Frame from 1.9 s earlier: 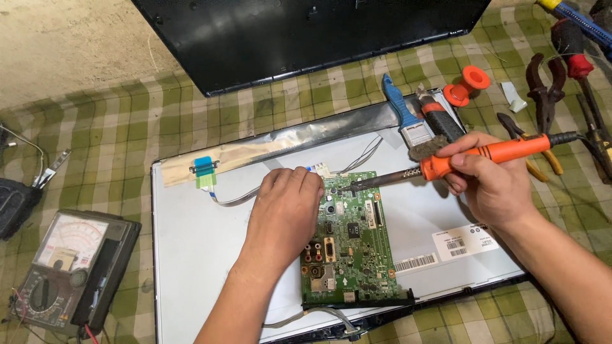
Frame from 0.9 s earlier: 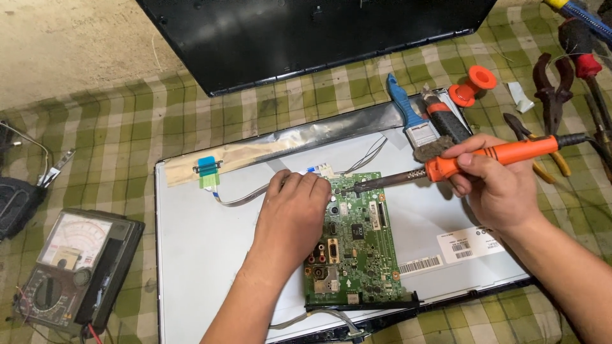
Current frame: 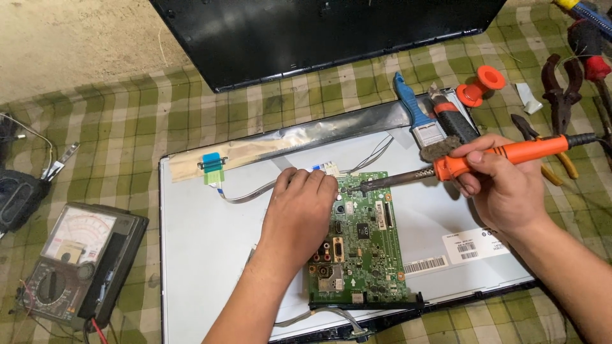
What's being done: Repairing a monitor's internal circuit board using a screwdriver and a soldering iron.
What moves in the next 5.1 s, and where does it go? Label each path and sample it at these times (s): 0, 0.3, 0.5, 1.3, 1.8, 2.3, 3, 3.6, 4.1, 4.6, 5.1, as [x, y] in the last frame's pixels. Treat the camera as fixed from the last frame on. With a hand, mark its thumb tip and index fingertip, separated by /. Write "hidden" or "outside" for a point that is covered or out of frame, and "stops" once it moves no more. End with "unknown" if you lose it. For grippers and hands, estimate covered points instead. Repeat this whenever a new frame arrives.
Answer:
left hand: [314, 195]/[329, 193] [320, 193]/[329, 193] [322, 193]/[330, 193] [324, 193]/[329, 195] [329, 193]/[330, 192] [328, 193]/[329, 191] [326, 193]/[330, 194] [317, 196]/[329, 192] [332, 192]/[330, 192] [342, 196]/[335, 193] [341, 191]/[335, 193]

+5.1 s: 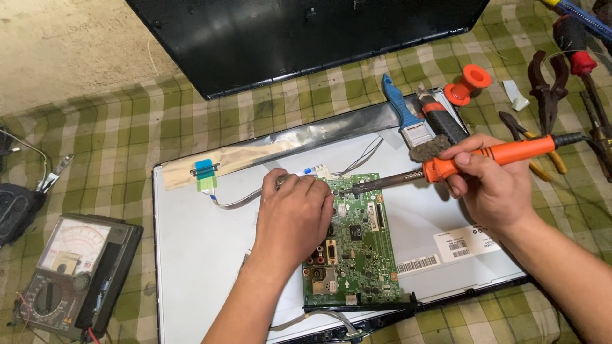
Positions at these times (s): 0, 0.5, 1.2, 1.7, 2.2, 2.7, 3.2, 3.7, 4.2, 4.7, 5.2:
orange-handled soldering iron: [447, 166] [456, 163] outside outside [479, 165] [468, 174] [464, 178] [457, 182] [458, 184] stops
left hand: [331, 193]/[325, 196] [319, 186]/[317, 189] [299, 181]/[301, 169] [316, 187]/[313, 183] [328, 196]/[330, 188] [330, 198]/[334, 190] [326, 198]/[336, 189] [330, 200]/[337, 195] [333, 200]/[338, 197] [333, 202]/[338, 197] [327, 194]/[333, 188]
right hand: [459, 155]/[446, 157] [467, 152]/[455, 154] outside outside [505, 156]/[484, 149] [488, 166]/[468, 162] [482, 171]/[464, 166] [472, 176]/[454, 169] [472, 179]/[457, 170] stops

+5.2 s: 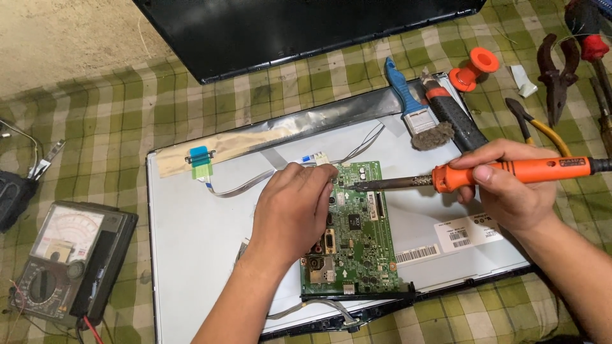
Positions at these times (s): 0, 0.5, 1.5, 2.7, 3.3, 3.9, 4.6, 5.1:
right hand: [477, 171]/[460, 162] [487, 166]/[468, 157] [486, 165]/[468, 157] [490, 164]/[472, 157] [489, 166]/[470, 157] [484, 168]/[467, 158] stops

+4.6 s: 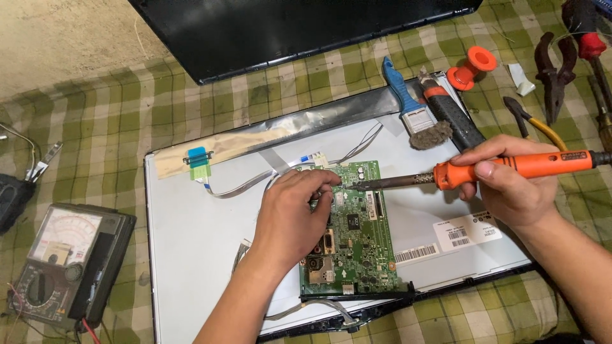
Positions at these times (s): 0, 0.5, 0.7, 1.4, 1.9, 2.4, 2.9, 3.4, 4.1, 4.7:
left hand: [326, 193]/[338, 183] [327, 194]/[339, 183] [328, 194]/[339, 183] [325, 184]/[333, 174] [327, 188]/[337, 180] [327, 189]/[338, 181] [332, 182]/[334, 174] [330, 178]/[326, 176] [334, 178]/[328, 177] [335, 176]/[329, 176]

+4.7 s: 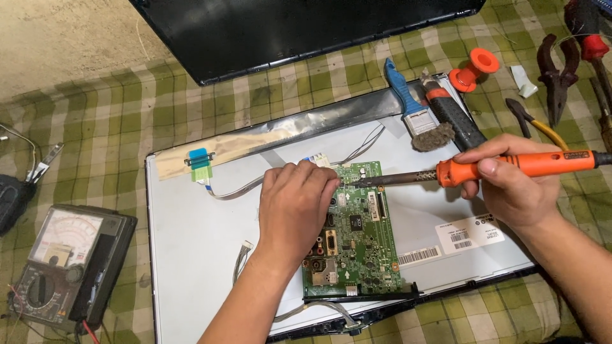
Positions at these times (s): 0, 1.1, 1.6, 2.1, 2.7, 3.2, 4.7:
orange-handled soldering iron: [465, 171] [457, 167] [490, 156] outside [497, 140] [465, 182] [388, 244]
left hand: [337, 179]/[330, 178] [332, 179]/[325, 179] [311, 169]/[300, 187] [275, 161]/[279, 170] [313, 174]/[314, 169] [323, 175]/[321, 171] [284, 165]/[287, 167]
right hand: [482, 165]/[466, 158] [473, 161]/[456, 156] [521, 153]/[498, 142] outside [525, 138]/[507, 125] [479, 184]/[468, 165] [406, 315]/[379, 255]

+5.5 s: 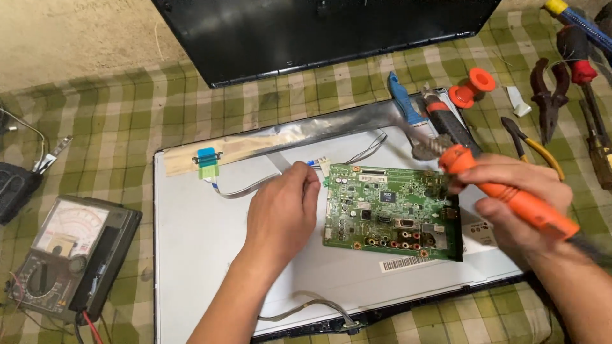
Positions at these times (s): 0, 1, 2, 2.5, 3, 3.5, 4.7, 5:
orange-handled soldering iron: [471, 172] [455, 188] stops
left hand: [312, 185]/[312, 187] [319, 193]/[319, 196] [322, 195]/[322, 197] [322, 195]/[321, 198] [323, 196]/[323, 198] [324, 196]/[325, 199] [329, 195]/[327, 199] [329, 194]/[328, 198]
right hand: [473, 206]/[465, 173] [472, 182]/[455, 177] stops

